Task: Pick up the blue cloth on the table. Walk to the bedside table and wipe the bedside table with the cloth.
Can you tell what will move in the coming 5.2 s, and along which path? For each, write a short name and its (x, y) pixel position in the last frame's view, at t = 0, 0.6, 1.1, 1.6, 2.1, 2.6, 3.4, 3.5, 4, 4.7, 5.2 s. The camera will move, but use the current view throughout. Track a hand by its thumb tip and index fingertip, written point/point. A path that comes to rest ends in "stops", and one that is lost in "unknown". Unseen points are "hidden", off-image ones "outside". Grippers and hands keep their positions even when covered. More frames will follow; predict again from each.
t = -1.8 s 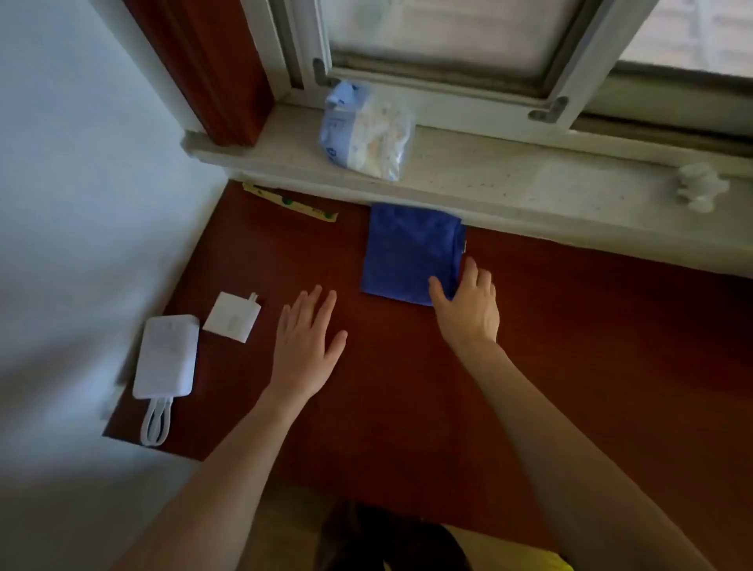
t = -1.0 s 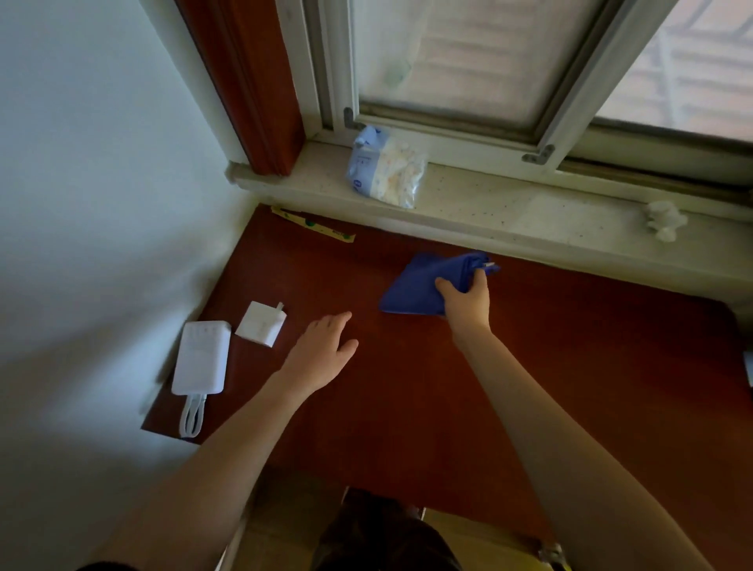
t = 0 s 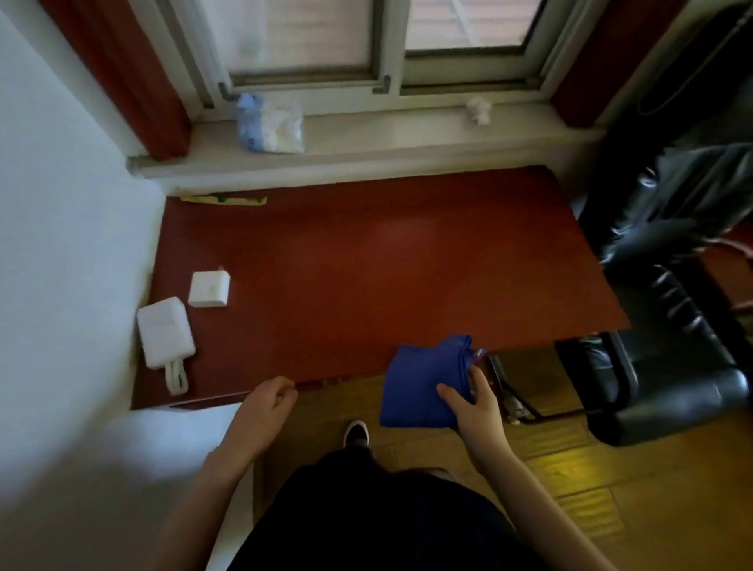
blue folded cloth: (426, 384) outside outside outside outside outside outside outside outside (688, 230) (744, 226)
left hand: (294, 390)/(297, 387) (562, 529)/(556, 522) (673, 541)/(664, 540) outside outside outside outside outside (721, 270)/(700, 263) (718, 272)/(693, 268) (712, 275)/(693, 268)
right hand: (439, 381)/(458, 356) outside outside outside outside outside outside outside outside (687, 240)/(673, 224) (737, 235)/(728, 219)

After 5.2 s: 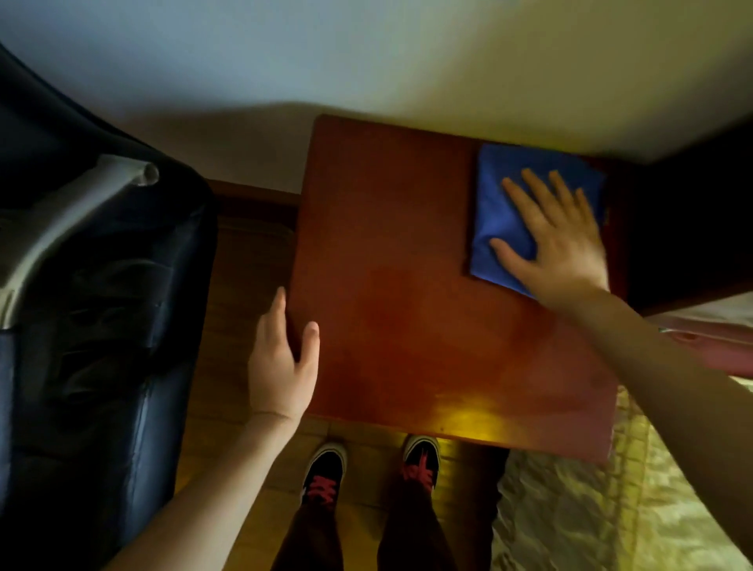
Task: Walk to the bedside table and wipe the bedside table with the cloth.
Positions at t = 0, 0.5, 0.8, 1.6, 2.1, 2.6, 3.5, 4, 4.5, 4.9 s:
blue folded cloth: (537, 219) (562, 382) (553, 262) (430, 216) (411, 378) (339, 182) (435, 225) (552, 243) (572, 359) (420, 306)
left hand: (310, 320)/(278, 284) (311, 321)/(280, 285) (309, 323)/(279, 288) (306, 320)/(274, 286) (299, 318)/(278, 284) (285, 320)/(280, 288) (308, 317)/(280, 283) stops
right hand: (493, 240)/(511, 183) (512, 403)/(543, 350) (505, 267)/(534, 216) (376, 236)/(391, 178) (372, 420)/(363, 362) (295, 212)/(295, 159) (385, 250)/(400, 199) (507, 250)/(533, 202) (522, 378)/(546, 328) (369, 334)/(379, 278)

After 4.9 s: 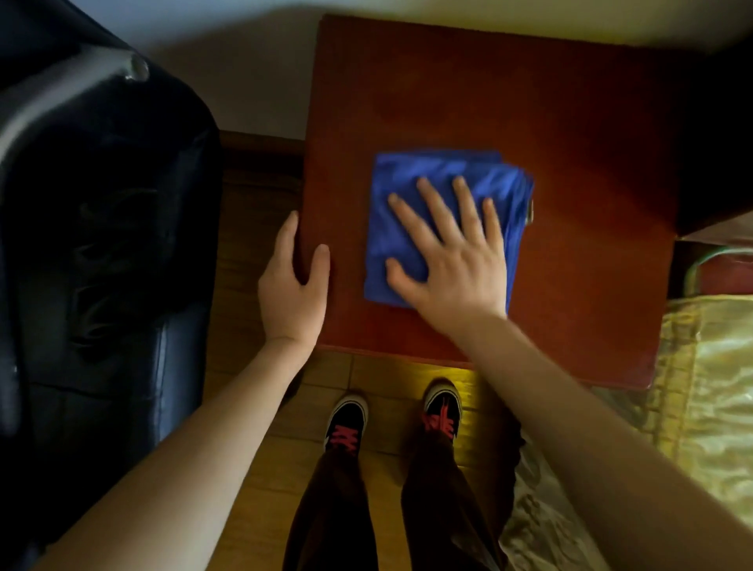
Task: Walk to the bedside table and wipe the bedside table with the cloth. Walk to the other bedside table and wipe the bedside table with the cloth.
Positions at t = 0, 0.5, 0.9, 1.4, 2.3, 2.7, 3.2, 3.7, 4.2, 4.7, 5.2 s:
blue folded cloth: (445, 228) (473, 246) (410, 192) (548, 154) (473, 228) (475, 292) (471, 291) (556, 330) hidden hidden hidden
left hand: (321, 245)/(291, 212) (323, 244)/(293, 211) (317, 245)/(291, 212) (321, 246)/(294, 213) (320, 245)/(295, 212) (321, 245)/(294, 212) (321, 246)/(292, 213) (287, 307)/(283, 273) unknown
right hand: (390, 260)/(398, 199) (420, 280)/(435, 220) (364, 230)/(358, 170) (498, 183)/(510, 123) (416, 253)/(429, 195) (467, 303)/(504, 250) (476, 313)/(507, 326) (541, 320)/(560, 358) unknown

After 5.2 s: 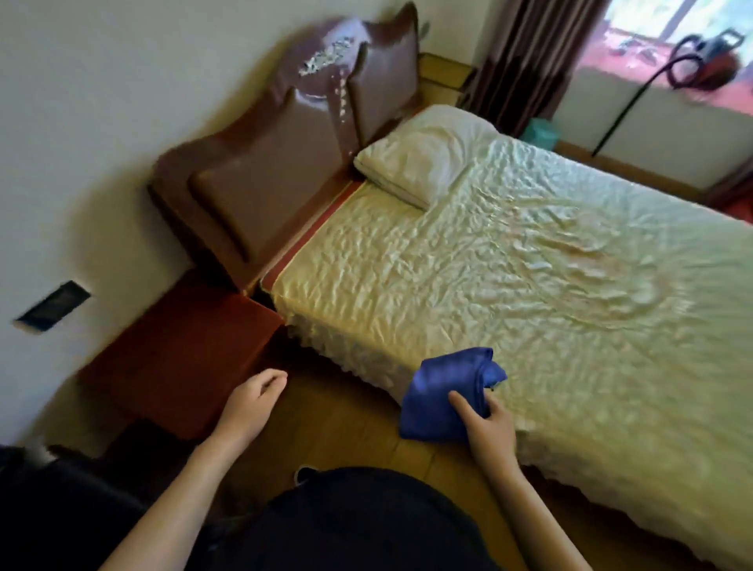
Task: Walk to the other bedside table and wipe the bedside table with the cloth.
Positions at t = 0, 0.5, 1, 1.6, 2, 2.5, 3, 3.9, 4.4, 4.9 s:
blue folded cloth: (447, 394) outside outside outside outside outside outside outside outside outside
left hand: (281, 376)/(289, 373) (549, 541)/(550, 537) outside outside outside outside outside outside outside outside
right hand: (452, 395)/(453, 393) outside outside outside outside outside outside outside outside outside

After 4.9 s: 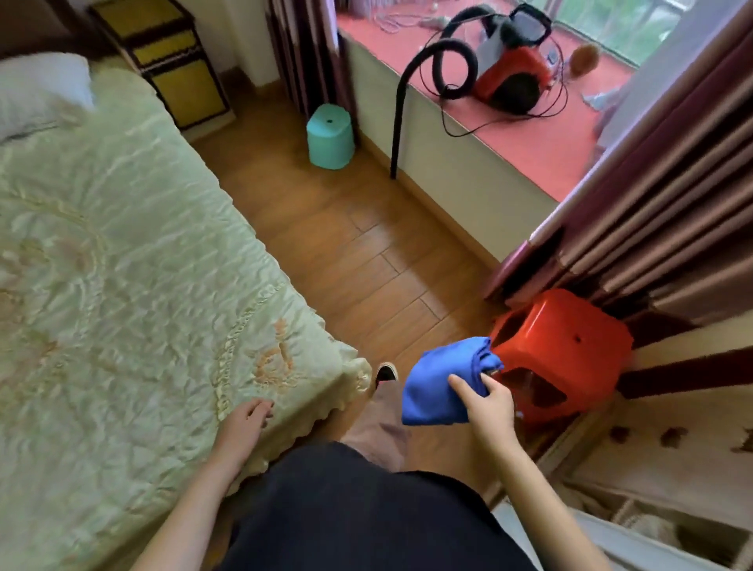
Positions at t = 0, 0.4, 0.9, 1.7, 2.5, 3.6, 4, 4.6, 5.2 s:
blue folded cloth: (445, 381) (478, 233) (418, 106) (288, 8) outside (147, 5) (135, 10) outside (162, 17)
left hand: (266, 402)/(277, 406) (329, 237)/(338, 244) (305, 156)/(313, 157) (183, 53)/(193, 55) (103, 1)/(111, 3) (116, 28)/(114, 36) stops
right hand: (452, 381)/(454, 387) (484, 229)/(485, 234) (420, 102)/(423, 103) (289, 2)/(295, 6) outside (153, 0)/outside (122, 16)/(120, 9) (130, 3)/outside (150, 24)/(150, 18)

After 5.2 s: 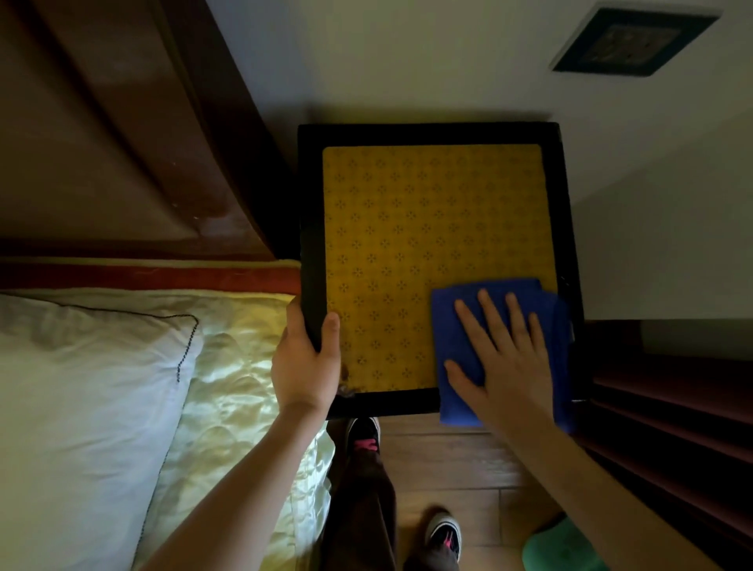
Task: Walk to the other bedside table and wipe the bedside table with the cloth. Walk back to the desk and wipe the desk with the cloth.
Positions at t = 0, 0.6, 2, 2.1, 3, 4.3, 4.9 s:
blue folded cloth: (500, 353) (424, 310) (529, 212) (528, 203) (359, 215) (471, 418) hidden
left hand: (331, 315)/(318, 307) (321, 314)/(317, 305) (322, 313)/(325, 307) (323, 314)/(324, 308) (297, 318)/(318, 313) (300, 381)/(297, 360) unknown
right hand: (448, 358)/(460, 305) (380, 343)/(367, 287) (481, 207)/(503, 160) (479, 196)/(502, 150) (308, 232)/(310, 183) (476, 396)/(498, 385) unknown

